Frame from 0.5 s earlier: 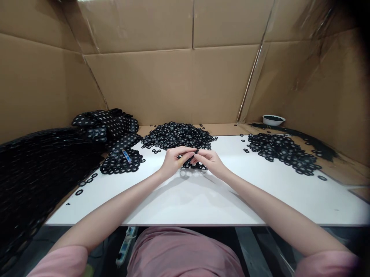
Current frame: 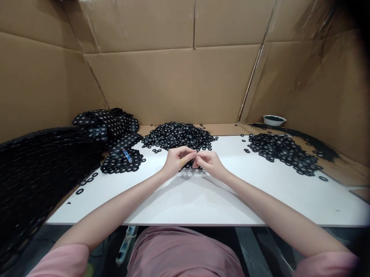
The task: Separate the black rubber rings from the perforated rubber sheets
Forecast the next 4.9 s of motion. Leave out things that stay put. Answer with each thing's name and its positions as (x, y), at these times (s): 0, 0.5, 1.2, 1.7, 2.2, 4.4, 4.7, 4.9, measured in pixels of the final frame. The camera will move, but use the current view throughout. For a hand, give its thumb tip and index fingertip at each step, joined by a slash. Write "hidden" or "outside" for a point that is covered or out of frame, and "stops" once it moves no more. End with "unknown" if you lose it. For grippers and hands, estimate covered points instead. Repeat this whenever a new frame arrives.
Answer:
black perforated rubber scrap sheet: (190, 164) (190, 160) (194, 161) (194, 158) (197, 159) hidden hidden hidden
left hand: (196, 155)/(197, 154) (193, 146)/(193, 153) (190, 145)/(192, 151) (167, 131)/(165, 132) (197, 161)/(200, 143) unknown
right hand: (196, 158)/(195, 167) (196, 156)/(194, 163) (200, 151)/(199, 158) (205, 149)/(203, 153) (206, 143)/(200, 146) (102, 136)/(105, 136) (115, 162)/(127, 159) (124, 158)/(128, 157)

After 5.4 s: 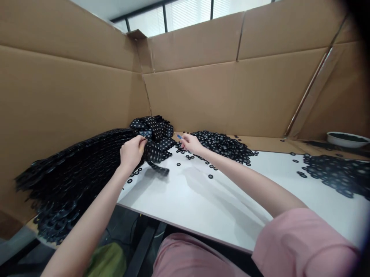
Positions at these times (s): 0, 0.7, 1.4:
small blue hand tool: (180, 138) (249, 174) (256, 185)
black rubber sheet with rings: (154, 157) (236, 196) (239, 207)
left hand: (146, 141)/(146, 142) (209, 183)/(219, 185) (204, 214)/(223, 204)
right hand: (182, 140)/(181, 144) (245, 186)/(251, 188) (260, 203)/(267, 193)

